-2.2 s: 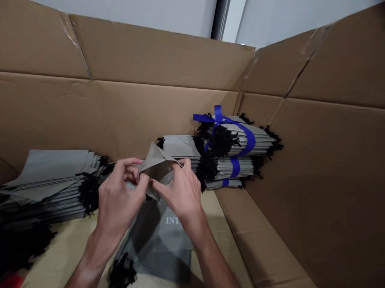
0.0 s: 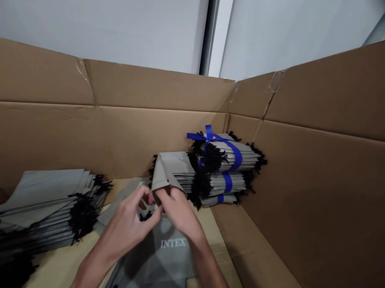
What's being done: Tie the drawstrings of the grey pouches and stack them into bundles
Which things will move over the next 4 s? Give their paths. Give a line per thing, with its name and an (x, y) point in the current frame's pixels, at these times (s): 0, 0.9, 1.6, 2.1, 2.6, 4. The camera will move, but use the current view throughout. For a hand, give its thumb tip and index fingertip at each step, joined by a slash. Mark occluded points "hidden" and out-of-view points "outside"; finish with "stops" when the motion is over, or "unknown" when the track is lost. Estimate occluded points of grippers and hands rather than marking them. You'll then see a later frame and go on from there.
grey INTEX pouch: (164, 180) (155, 195) (151, 182) (157, 201) (117, 236) (159, 270)
left hand: (158, 203)/(151, 207) (139, 194)/(137, 203) (134, 195)/(128, 195) (143, 199)/(146, 199) (121, 202)/(134, 175) unknown
right hand: (156, 185)/(150, 192) (173, 191)/(163, 180) (170, 183)/(171, 173) (174, 193)/(169, 196) (154, 198)/(156, 173) (166, 252)/(171, 230)

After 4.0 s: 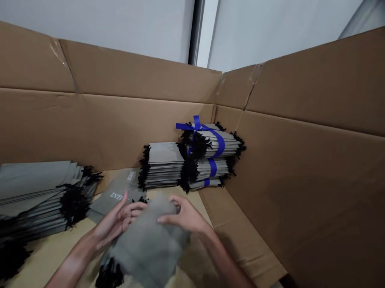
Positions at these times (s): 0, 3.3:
grey INTEX pouch: (150, 240) (135, 182)
right hand: (156, 226)/(161, 209) (157, 161)/(166, 172)

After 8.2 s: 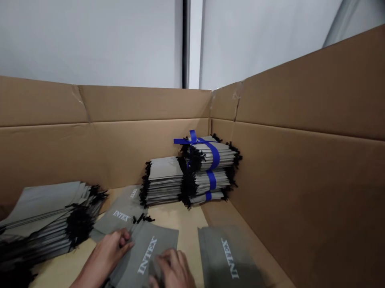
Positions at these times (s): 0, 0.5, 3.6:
small stack of grey INTEX pouches with black drawstrings: (144, 256) (143, 258) outside
left hand: (133, 243)/(127, 243) (138, 240)/(132, 238) outside/(118, 270)
right hand: (154, 279)/(154, 261) (152, 285)/(151, 270) (157, 287)/(159, 268)

